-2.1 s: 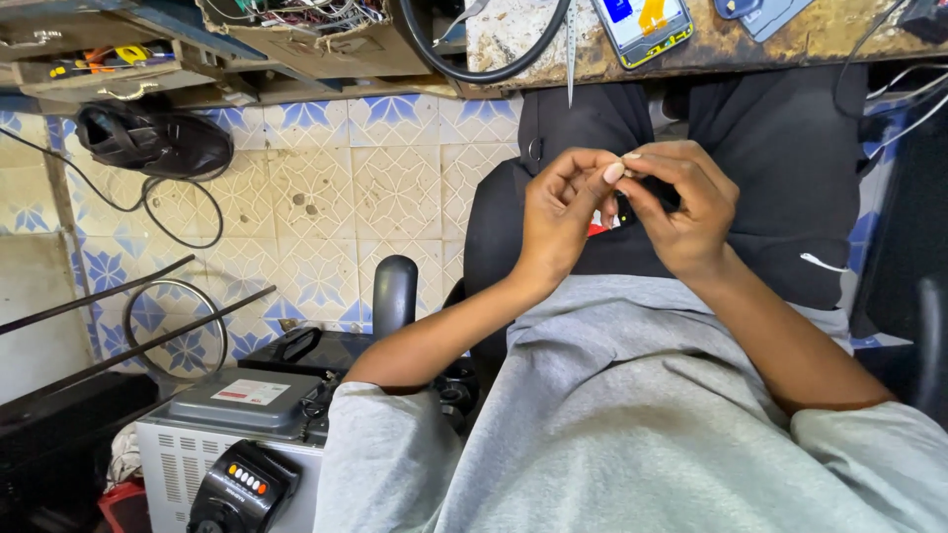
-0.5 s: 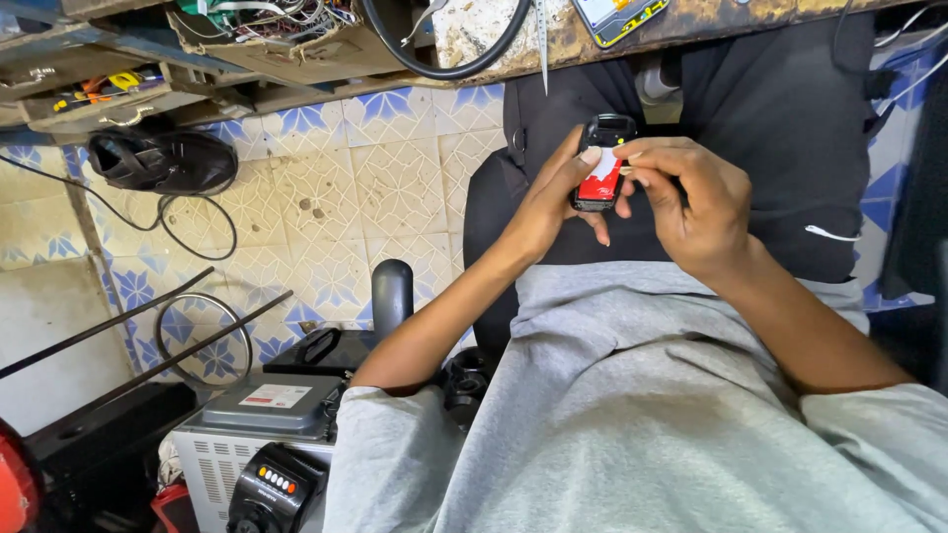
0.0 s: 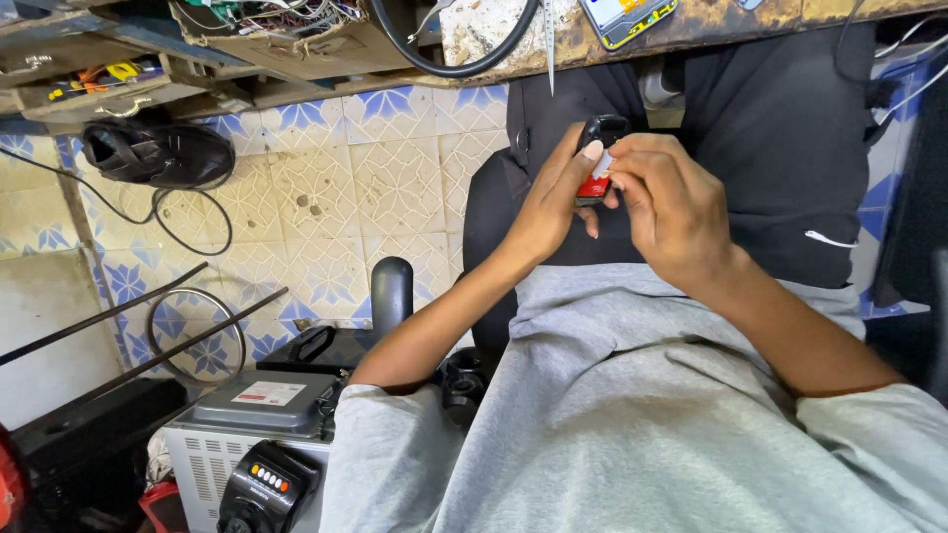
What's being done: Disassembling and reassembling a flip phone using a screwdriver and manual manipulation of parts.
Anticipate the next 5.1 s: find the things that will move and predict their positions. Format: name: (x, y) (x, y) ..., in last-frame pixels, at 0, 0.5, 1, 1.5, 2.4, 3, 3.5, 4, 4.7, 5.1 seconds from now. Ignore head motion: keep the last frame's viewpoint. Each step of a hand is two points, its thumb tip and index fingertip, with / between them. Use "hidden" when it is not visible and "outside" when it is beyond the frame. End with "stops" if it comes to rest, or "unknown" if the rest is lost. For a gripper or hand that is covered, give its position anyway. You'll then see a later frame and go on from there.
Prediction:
left hand: (597, 152)/(619, 133) (601, 151)/(619, 152) (602, 155)/(621, 152) (603, 154)/(618, 156) (582, 143)/(599, 146) (586, 151)/(612, 142) (595, 159)/(624, 137) (592, 163)/(621, 132) (576, 148)/(620, 134) (577, 151)/(618, 131)
right hand: (618, 173)/(617, 166) (635, 154)/(626, 156) (623, 158)/(616, 153) (619, 169)/(612, 162) (614, 177)/(589, 148) (618, 163)/(616, 146) (618, 161)/(601, 113) (618, 157)/(602, 115) (626, 148)/(599, 101) (626, 151)/(599, 113)

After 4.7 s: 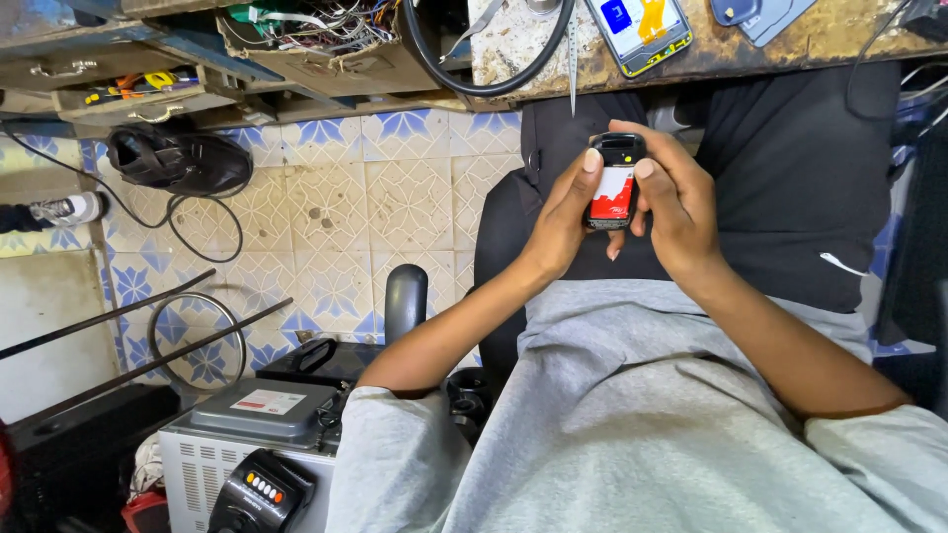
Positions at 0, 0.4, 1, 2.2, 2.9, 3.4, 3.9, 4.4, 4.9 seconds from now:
dark blue flip phone: (613, 182) (614, 184) (606, 154) (615, 156) (642, 166) (595, 157) (609, 161) stops
left hand: (594, 161)/(635, 151) (594, 165)/(633, 149) (589, 143)/(623, 136) (614, 149)/(606, 135) (620, 199)/(637, 115) (564, 132)/(587, 143) (599, 145)/(629, 135) (613, 168)/(654, 139) (612, 168)/(655, 139)
right hand: (642, 162)/(617, 119) (642, 164)/(616, 130) (611, 179)/(630, 113) (619, 196)/(630, 112) (650, 178)/(636, 123) (620, 208)/(596, 171) (634, 196)/(595, 173) (636, 193)/(607, 183) (634, 194)/(606, 183)

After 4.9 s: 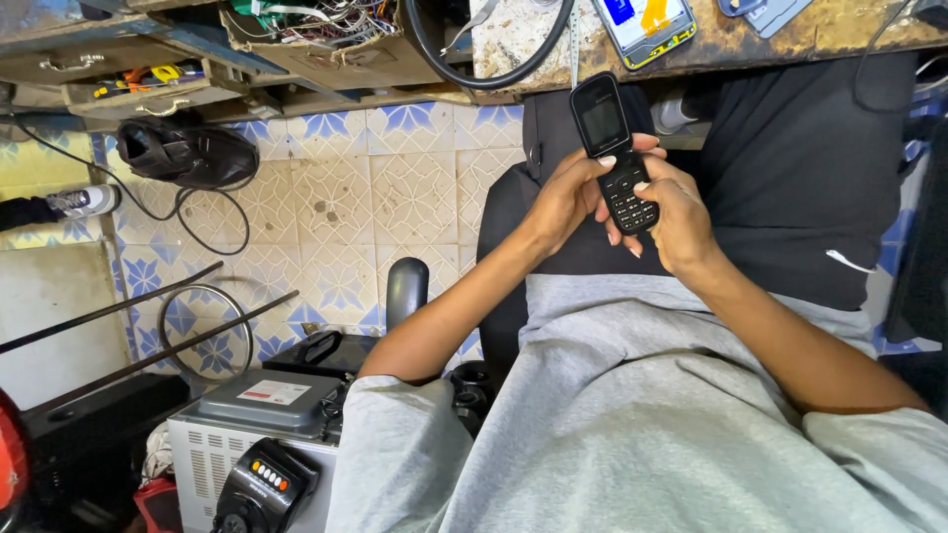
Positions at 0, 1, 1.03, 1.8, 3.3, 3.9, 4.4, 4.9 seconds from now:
dark blue flip phone: (613, 152) (611, 152) (612, 151) (601, 122) (600, 116) (624, 127) (622, 132) (590, 150)
left hand: (613, 161)/(657, 131) (611, 160)/(654, 131) (610, 159)/(654, 130) (607, 136)/(629, 119) (620, 158)/(590, 87) (640, 177)/(592, 76) (639, 188)/(601, 79) (644, 177)/(633, 136)
right hand: (636, 188)/(608, 176) (635, 189)/(607, 177) (633, 189)/(606, 177) (613, 184)/(591, 159) (672, 98)/(664, 73) (662, 136)/(660, 77) (644, 149)/(650, 92) (630, 147)/(608, 119)

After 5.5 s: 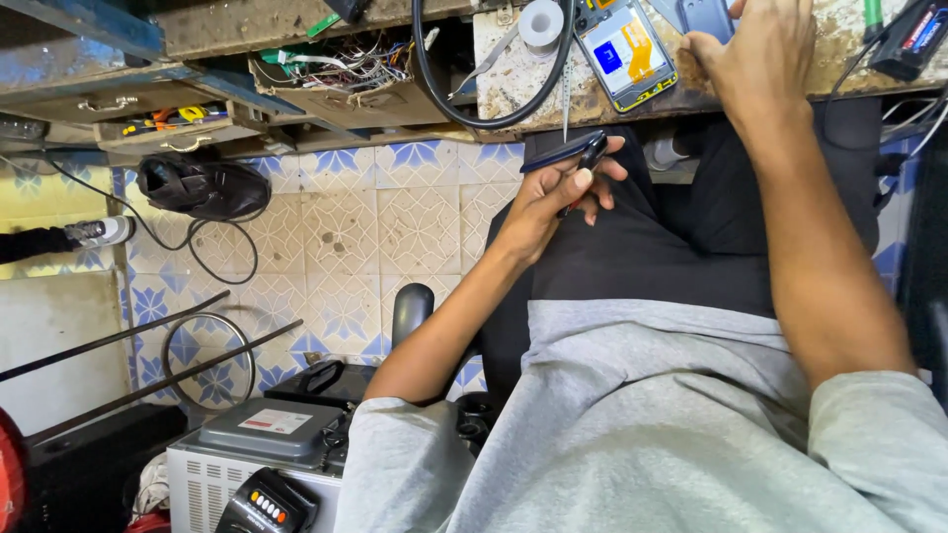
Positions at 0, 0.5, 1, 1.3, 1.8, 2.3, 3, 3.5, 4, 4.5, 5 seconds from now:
dark blue flip phone: (581, 152) (572, 159) (553, 153) (550, 142) (542, 146) (555, 153) (544, 154) (538, 151) (544, 150) (549, 149) (573, 159)
dark blue phone back cover: (708, 18) (740, 8) (600, 118) (566, 157) (551, 150) (562, 161) (549, 161) (541, 158) (547, 156) (553, 155) (580, 165)
left hand: (589, 177)/(617, 141) (574, 167)/(610, 135) (522, 142)/(575, 109) (527, 149)/(562, 119) (546, 142)/(565, 102) (550, 148)/(576, 114) (528, 144)/(569, 105) (514, 141)/(557, 99) (528, 150)/(566, 108) (536, 145)/(567, 111) (601, 172)/(612, 163)
right hand: (693, 38)/(740, 17) (734, 1)/outside (606, 134)/(612, 103) (553, 165)/(565, 125) (540, 178)/(543, 132) (584, 139)/(583, 137) (573, 157)/(567, 145) (564, 170)/(557, 143) (556, 185)/(566, 144) (559, 180)/(568, 145) (609, 139)/(596, 173)

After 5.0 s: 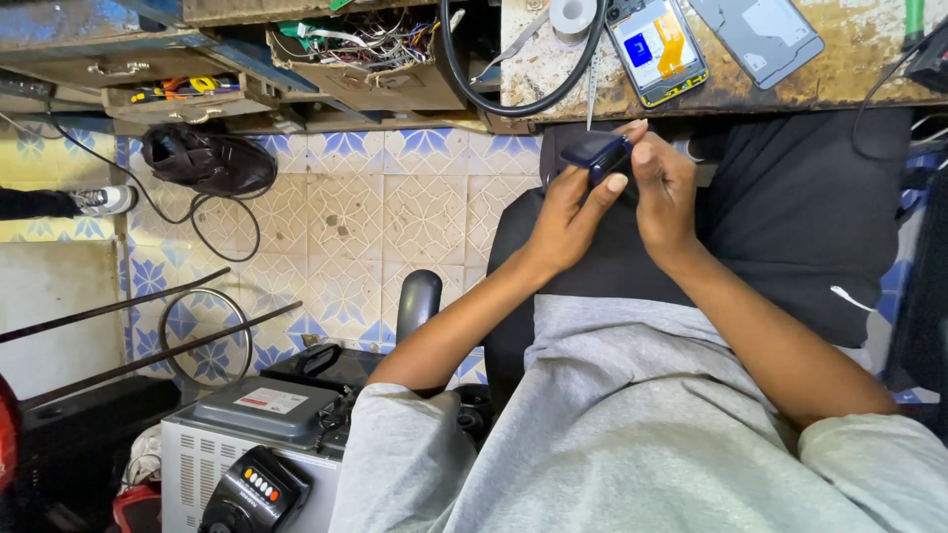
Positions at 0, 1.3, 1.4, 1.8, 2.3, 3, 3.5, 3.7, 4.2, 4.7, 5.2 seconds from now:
dark blue flip phone: (600, 154) (581, 155) (573, 149) (596, 131) (608, 129) stops
left hand: (630, 168)/(642, 160) (577, 138)/(571, 136) (568, 133)/(564, 133) (581, 132)/(598, 98) (589, 164)/(605, 106) (591, 180)/(607, 108) (591, 181)/(607, 113) (593, 179)/(606, 112) stops
right hand: (638, 135)/(620, 170) (599, 153)/(563, 183) (601, 149)/(557, 177) (606, 168)/(578, 154) (617, 171)/(584, 153) (613, 175)/(587, 154) (607, 176)/(587, 159) stops

